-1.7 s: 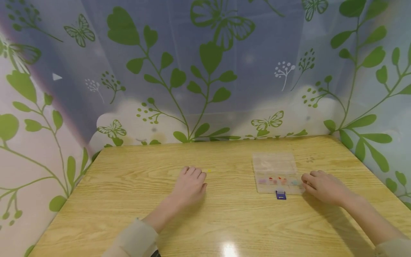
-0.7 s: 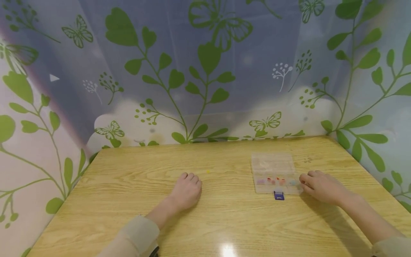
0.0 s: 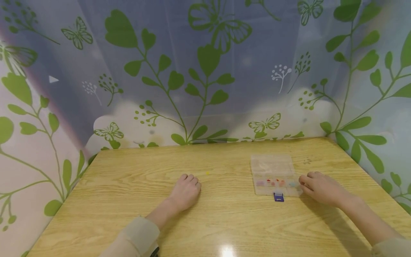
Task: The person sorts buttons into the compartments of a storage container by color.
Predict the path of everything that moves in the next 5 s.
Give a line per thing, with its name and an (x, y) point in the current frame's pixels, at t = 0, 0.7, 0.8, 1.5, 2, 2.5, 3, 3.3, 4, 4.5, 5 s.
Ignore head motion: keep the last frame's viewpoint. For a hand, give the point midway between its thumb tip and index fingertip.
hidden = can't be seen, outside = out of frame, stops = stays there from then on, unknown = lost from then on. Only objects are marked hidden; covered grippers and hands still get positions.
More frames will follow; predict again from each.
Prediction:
left hand: (197, 185) (202, 180) (204, 179) (228, 178) (239, 177) (256, 178) (267, 179) (274, 180) (284, 182) (289, 183) (290, 185)

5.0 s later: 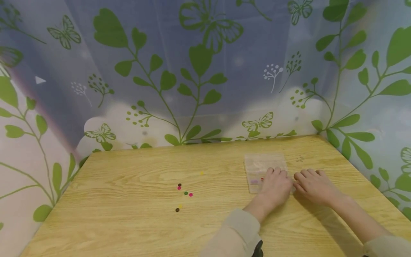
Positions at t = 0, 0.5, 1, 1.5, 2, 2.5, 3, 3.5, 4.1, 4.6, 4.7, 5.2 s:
left hand: (283, 183) (275, 180) (259, 176) (252, 179) (236, 182) (218, 180) (202, 181) (186, 180) (184, 188) stops

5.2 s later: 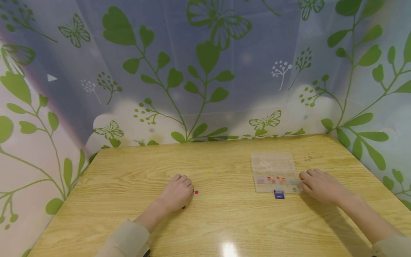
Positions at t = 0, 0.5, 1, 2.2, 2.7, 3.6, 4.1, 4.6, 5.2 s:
left hand: (191, 187) (193, 184) (202, 177) (241, 174) (256, 175) (276, 177) (284, 179) (291, 181) (293, 185)

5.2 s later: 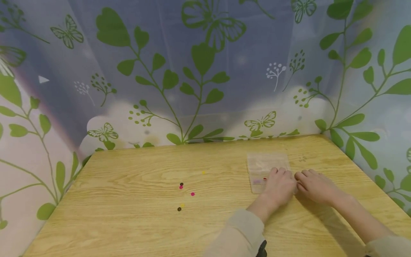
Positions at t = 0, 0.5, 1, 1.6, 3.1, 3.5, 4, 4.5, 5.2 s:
left hand: (288, 185) (277, 180) (262, 179) (240, 174) (188, 188) (190, 192) (192, 191) (195, 188) (210, 184)

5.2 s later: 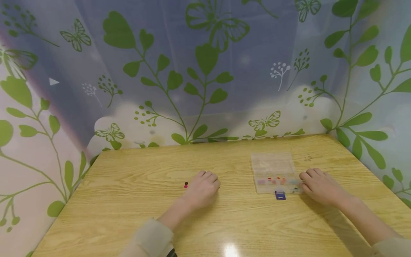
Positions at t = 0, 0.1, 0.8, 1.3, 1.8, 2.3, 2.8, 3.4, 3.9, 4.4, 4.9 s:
left hand: (215, 183) (217, 182) (235, 179) (250, 178) (269, 181) (277, 180) (281, 180) (280, 177) (274, 174) (262, 174) (247, 167)

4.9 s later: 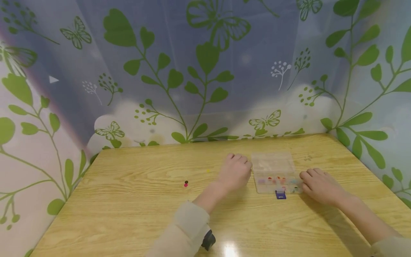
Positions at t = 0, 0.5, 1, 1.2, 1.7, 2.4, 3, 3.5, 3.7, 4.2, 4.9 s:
left hand: (247, 167) (233, 166) (215, 167) (207, 169) (189, 174) (185, 184) (185, 185) (185, 185) (186, 184) (191, 182) (207, 174)

